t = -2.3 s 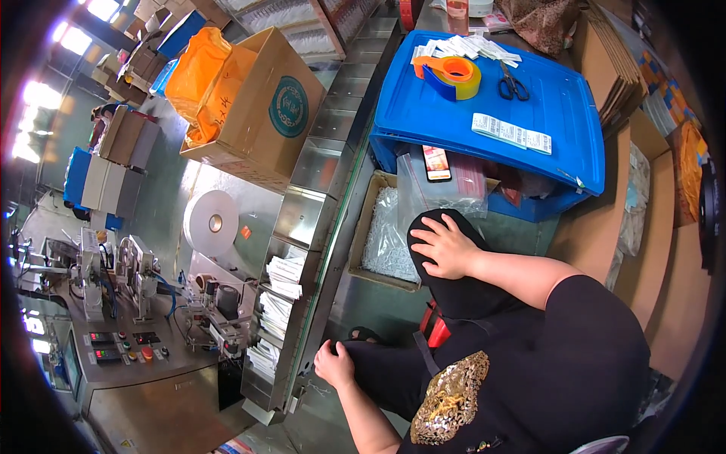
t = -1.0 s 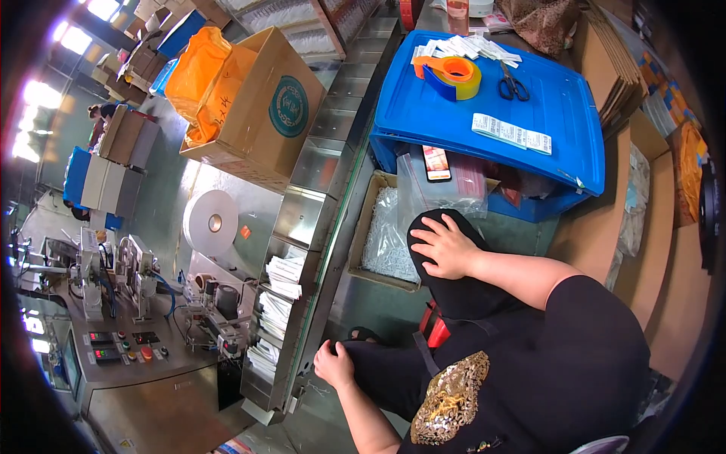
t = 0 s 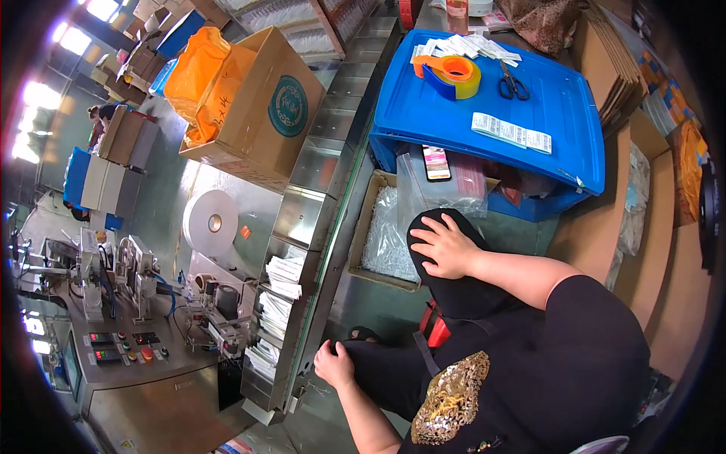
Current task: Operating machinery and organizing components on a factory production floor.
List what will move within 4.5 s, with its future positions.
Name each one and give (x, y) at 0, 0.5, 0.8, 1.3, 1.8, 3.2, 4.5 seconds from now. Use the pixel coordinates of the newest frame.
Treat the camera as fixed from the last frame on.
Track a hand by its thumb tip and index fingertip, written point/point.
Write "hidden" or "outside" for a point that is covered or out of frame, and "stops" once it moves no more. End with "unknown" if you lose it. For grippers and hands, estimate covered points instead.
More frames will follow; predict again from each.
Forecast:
right hand: (427, 265)/(418, 246) (427, 265)/(418, 246) (428, 264)/(417, 245) (456, 180)/(463, 164) (442, 166)/(458, 150) (433, 150)/(440, 136) (462, 154)/(466, 142)

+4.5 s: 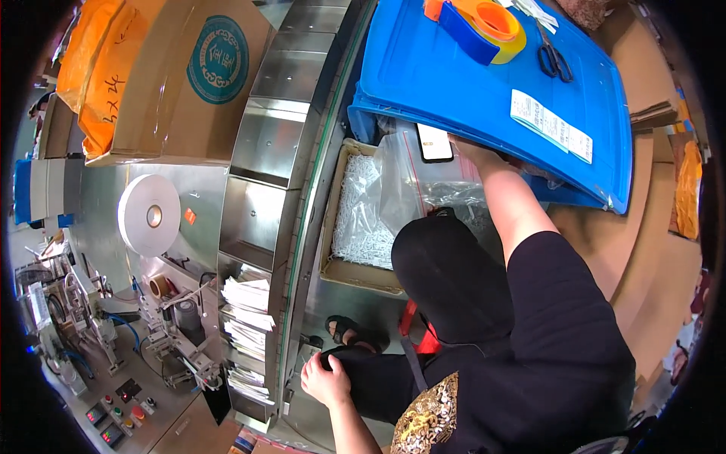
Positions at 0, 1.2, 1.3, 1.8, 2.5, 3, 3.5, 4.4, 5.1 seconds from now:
left hand: (329, 365)/(316, 362) (329, 361)/(316, 359) (328, 363)/(315, 361) (331, 365)/(317, 363) (332, 360)/(319, 357) (321, 371)/(292, 369) (264, 322)/(247, 317) (260, 332)/(239, 327) unknown
right hand: (444, 125)/(449, 111) (436, 132)/(439, 126) (429, 131)/(434, 124) (401, 142)/(427, 125) (430, 185)/(444, 152) (428, 269)/(415, 240) (420, 265)/(403, 241) (421, 259)/(404, 234) (411, 266)/(397, 239)

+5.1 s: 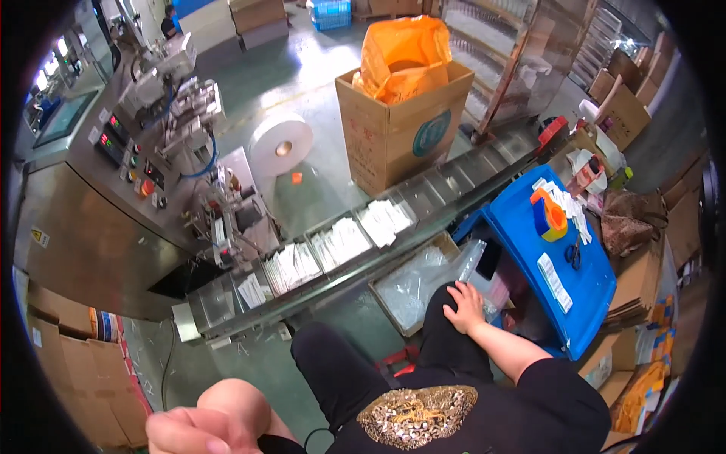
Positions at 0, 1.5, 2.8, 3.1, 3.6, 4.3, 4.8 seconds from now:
left hand: outside (352, 341)/(341, 325) unknown
right hand: (446, 308)/(451, 288) (373, 267)/(373, 238) unknown

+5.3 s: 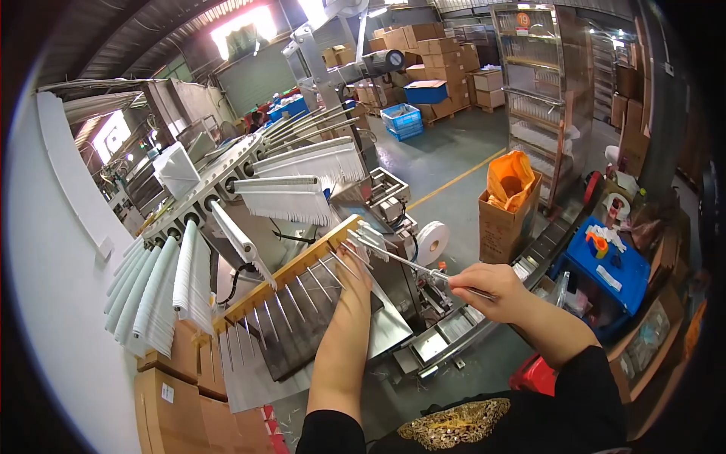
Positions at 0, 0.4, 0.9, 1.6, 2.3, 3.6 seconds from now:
thin metal rod: (422, 268) (447, 264) (449, 272) (448, 274) (462, 278) (506, 324)
bunch of white hooked plastic pieces: (373, 242) (427, 274) (430, 278) (421, 274) (416, 261) (466, 325)
left hand: (342, 243)/(345, 239) (381, 262)/(375, 248) (364, 232)/(367, 230) (359, 237)/(363, 230) (372, 244)/(370, 234) (455, 330)/(455, 319)
right hand: (459, 293)/(455, 281) (485, 301)/(484, 289) (487, 299)/(483, 287) (490, 300)/(486, 288) (502, 308)/(500, 298) (559, 337)/(551, 329)

